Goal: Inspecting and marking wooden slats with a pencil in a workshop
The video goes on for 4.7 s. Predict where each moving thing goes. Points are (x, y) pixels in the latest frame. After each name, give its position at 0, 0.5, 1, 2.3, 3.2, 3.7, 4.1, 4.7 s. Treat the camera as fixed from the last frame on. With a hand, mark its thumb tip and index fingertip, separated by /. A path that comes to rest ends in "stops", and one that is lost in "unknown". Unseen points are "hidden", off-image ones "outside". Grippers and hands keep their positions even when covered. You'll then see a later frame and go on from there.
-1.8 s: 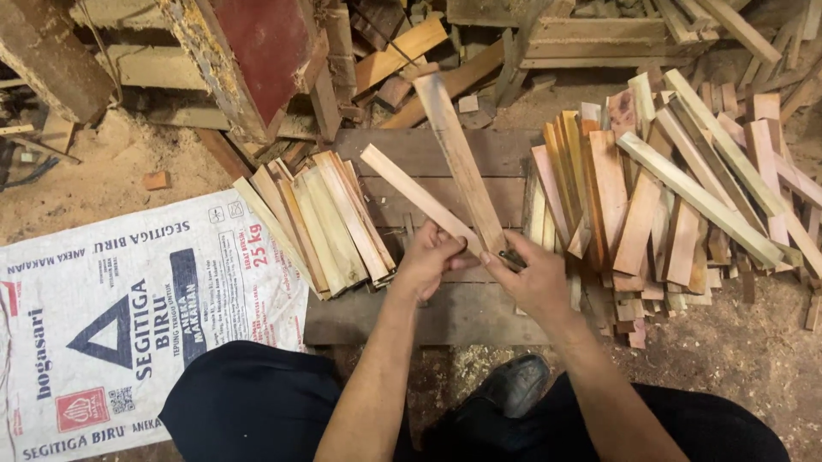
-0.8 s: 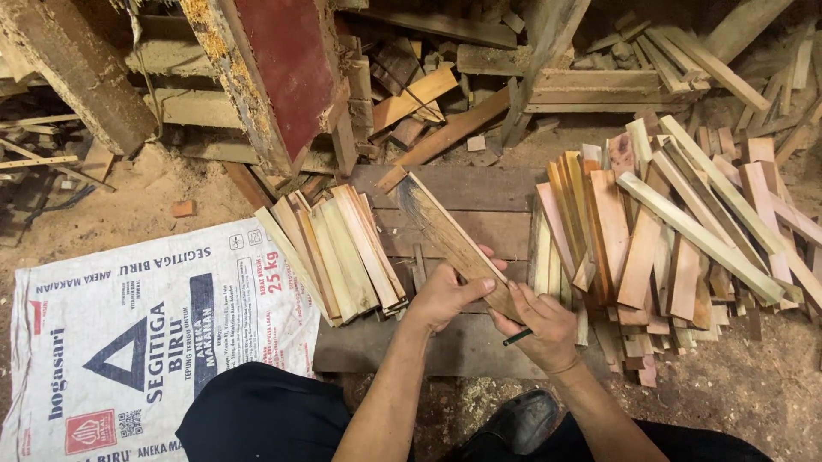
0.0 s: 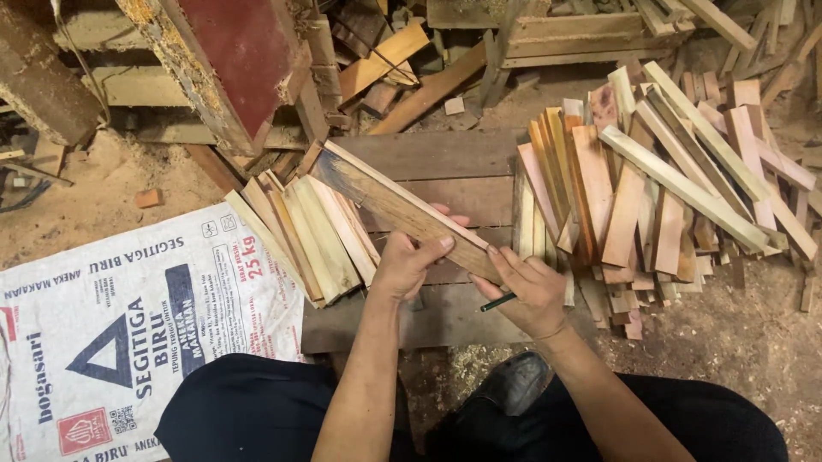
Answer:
brown wooden template with end block: (405, 216) (444, 225) (433, 217) (407, 214) (361, 208) (423, 213) (397, 208) (383, 204)
green pencil: (498, 302) (560, 249) (515, 243) (520, 263) (565, 284) (521, 253) (524, 249) (495, 282)
pinkish wooden slat: (408, 196) (448, 208) (439, 197) (420, 198) (374, 196) (433, 194) (409, 193) (393, 190)
left hand: (456, 240)/(447, 209) (491, 268)/(485, 230) (495, 283)/(483, 278) (479, 273)/(462, 278) (410, 236)/(399, 199) (474, 293)/(475, 271) (460, 267)/(463, 262) (435, 235)/(422, 197)
right hand: (480, 271)/(490, 248) (538, 213)/(513, 225) (481, 208)/(462, 215) (475, 232)/(462, 231) (515, 256)/(503, 258) (469, 216)/(454, 208) (469, 224)/(457, 223) (461, 286)/(482, 236)

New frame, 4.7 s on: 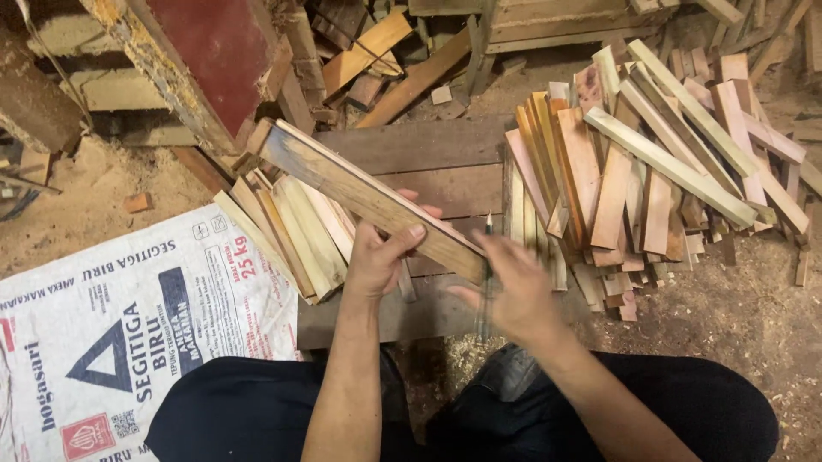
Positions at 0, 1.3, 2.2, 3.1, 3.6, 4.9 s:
brown wooden template with end block: (370, 203) (376, 181) (356, 156) (381, 160) (379, 182) (303, 215)
green pencil: (487, 276) (482, 278) (529, 290) (506, 284) (497, 300) (370, 254)
pinkish wooden slat: (379, 187) (393, 183) (366, 161) (390, 170) (419, 187) (278, 220)
left hand: (423, 232)/(410, 194) (428, 211)/(418, 193) (430, 208)/(426, 197) (436, 221)/(434, 197) (434, 221)/(419, 218) (310, 221)/(306, 223)
right hand: (453, 282)/(472, 230) (456, 262)/(466, 236) (473, 264)/(469, 263) (466, 257)/(469, 244) (464, 285)/(476, 254) (326, 247)/(331, 244)

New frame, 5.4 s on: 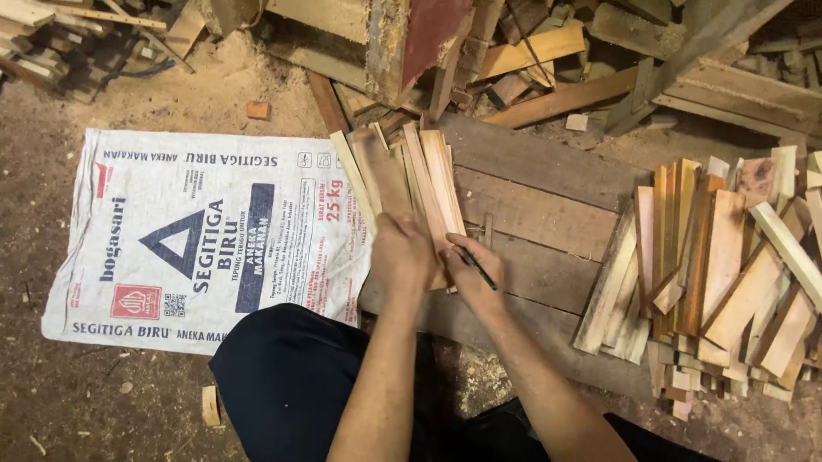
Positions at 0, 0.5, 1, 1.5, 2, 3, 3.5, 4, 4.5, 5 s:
brown wooden template with end block: (396, 205) (426, 206) (568, 225) (568, 239) (596, 245) (640, 259) (635, 274) (626, 272) (623, 233) (571, 256)
green pencil: (477, 267) (486, 273) (601, 324) (582, 294) (620, 311) (648, 331) (641, 328) (633, 326) (622, 334) (604, 339)
pinkish wooden slat: (426, 199) (450, 199) (484, 224) stops
pale cream wooden slat: (605, 282) (605, 282) (618, 274) (597, 263) (554, 255) (546, 268) (548, 260) (551, 253) (546, 234) (571, 245)
left hand: (413, 220)/(406, 228) (429, 222)/(417, 221) (563, 239)/(548, 236) (560, 254)/(547, 242) (578, 270)/(577, 270) (559, 246)/(609, 268) (560, 241)/(609, 259) (556, 240)/(603, 255) (576, 272)/(574, 261) (619, 308)/(610, 266)
right hand: (444, 255)/(447, 237) (465, 254)/(468, 242) (609, 319)/(622, 301) (583, 301)/(606, 300) (608, 308)/(611, 297) (643, 297)/(642, 285) (612, 299)/(640, 286) (608, 299)/(635, 285) (594, 306)/(638, 282) (582, 317)/(611, 293)

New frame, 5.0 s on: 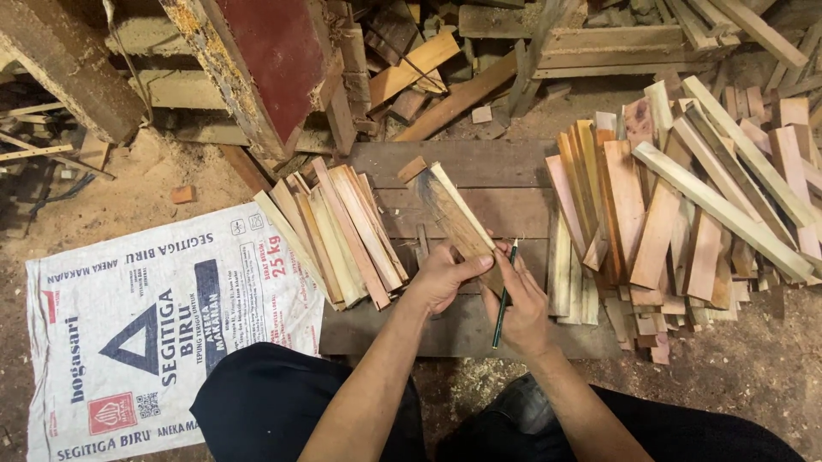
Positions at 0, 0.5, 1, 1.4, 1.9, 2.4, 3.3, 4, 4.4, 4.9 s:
brown wooden template with end block: (456, 231) (455, 231) (449, 224) (445, 222) (462, 227) (497, 263) (489, 254) (434, 201) (416, 200) (406, 193)
green pencil: (505, 295) (504, 295) (502, 298) (503, 297) (537, 291) (567, 246) (564, 229) (561, 311) (561, 321) (570, 329)
pale cream wooden slat: (470, 221) (467, 218) (461, 213) (453, 213) (475, 224) (515, 271) (508, 259) (445, 196) (428, 195) (420, 193)
left hand: (500, 262)/(490, 229) (496, 262)/(488, 231) (479, 248)/(471, 221) (473, 243)/(466, 216) (497, 254)/(493, 258) (516, 318)/(511, 300) (507, 306)/(506, 289) (472, 242)/(473, 226) (451, 230)/(452, 217) (443, 218)/(442, 206)
right hand: (484, 282)/(495, 252) (483, 282)/(495, 254) (478, 283)/(493, 257) (465, 286)/(487, 254) (495, 268)/(501, 253) (540, 208)/(528, 188) (534, 192)/(515, 177) (514, 277)/(500, 267) (514, 290)/(503, 285) (532, 293)/(523, 280)

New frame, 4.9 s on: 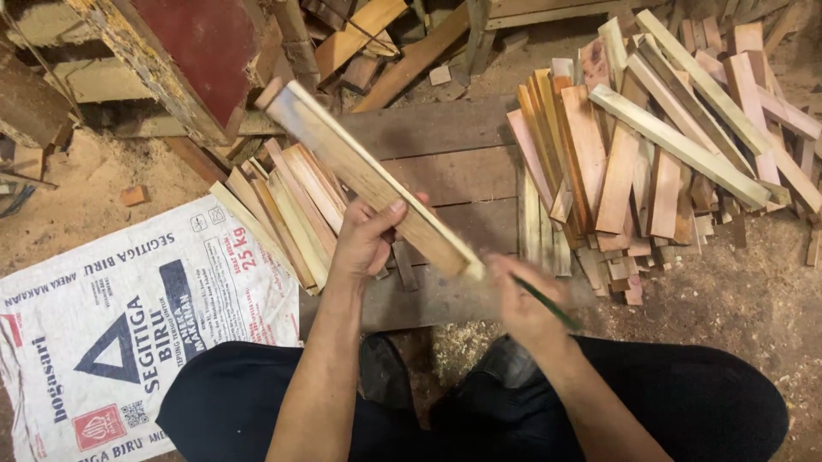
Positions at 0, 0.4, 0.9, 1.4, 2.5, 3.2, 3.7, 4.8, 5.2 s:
brown wooden template with end block: (363, 180) (469, 236) (400, 196) (416, 207) (279, 250) (307, 218) (464, 222) (452, 199) (478, 200)
green pencil: (539, 299) (550, 217) (533, 279) (506, 291) hidden (361, 259) (510, 239) (464, 248) (480, 240)
pale cream wooden slat: (384, 177) (492, 239) (417, 190) (435, 207) (294, 211) (299, 229) stops
pale wooden slat with dark edge: (529, 216) (529, 216) (529, 216) (529, 216) (529, 216) (529, 216) (529, 221) (465, 195) (459, 194)
left hand: (403, 202)/(402, 189) (488, 291)/(486, 275) (437, 232)/(437, 215) (459, 229)/(440, 213) (273, 245)/(269, 245) (304, 219)/(294, 211) (462, 234)/(455, 215) (448, 230)/(447, 214) (451, 239)/(443, 228)
right hand: (499, 267)/(490, 255) (510, 177)/(493, 159) (485, 258)/(471, 259) (460, 263)/(461, 253) (309, 234)/(311, 230) (337, 240)/(335, 243) (517, 244)/(518, 251) (455, 267)/(475, 256) (471, 261)/(496, 256)

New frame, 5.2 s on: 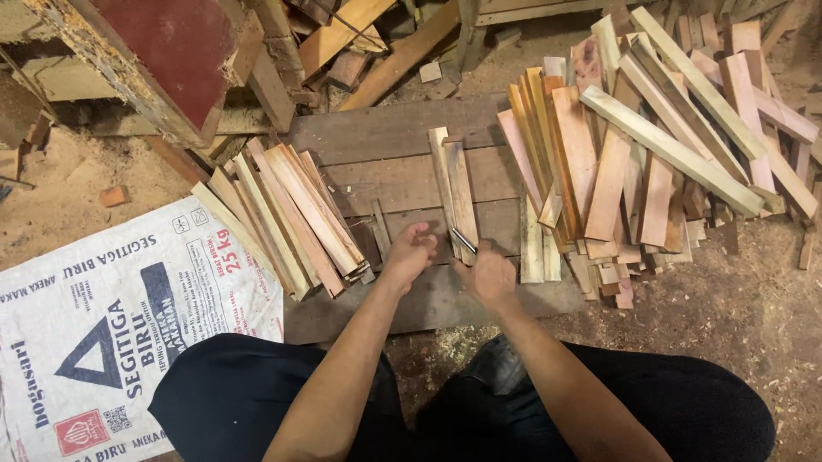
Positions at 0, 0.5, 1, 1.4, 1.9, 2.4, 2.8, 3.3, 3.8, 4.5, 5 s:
brown wooden template with end block: (461, 199) (432, 202) (449, 190) (432, 202) (427, 202) (425, 204) (428, 210) (424, 241) (422, 242) (380, 210) (371, 200)
green pencil: (464, 240) (454, 263) (463, 272) (449, 282) (446, 284) (445, 286) (452, 298) (461, 332) (459, 333) (476, 285) (482, 297)
pale wooden slat with dark edge: (444, 193) (399, 178) (426, 210) (428, 203) (432, 195) (435, 186) (442, 192) (446, 225) (442, 226) (404, 195) (396, 195)
left hand: (433, 240)/(426, 228) (414, 194)/(403, 188) (428, 227)/(431, 213) (444, 245)/(445, 216) (448, 245)/(450, 220) (448, 246)/(451, 226) (456, 257)/(457, 230) (451, 293)/(456, 242) (449, 290)/(454, 246) (399, 219)/(407, 202) (377, 204)/(373, 186)
right hand: (454, 262)/(480, 256) (431, 272)/(452, 253) (439, 269)/(470, 247) (436, 277)/(464, 243) (436, 284)/(459, 247) (436, 286)/(457, 249) (438, 293)/(465, 259) (451, 311)/(475, 281) (449, 313)/(472, 283) (447, 294)/(451, 278) (449, 320)/(441, 270)

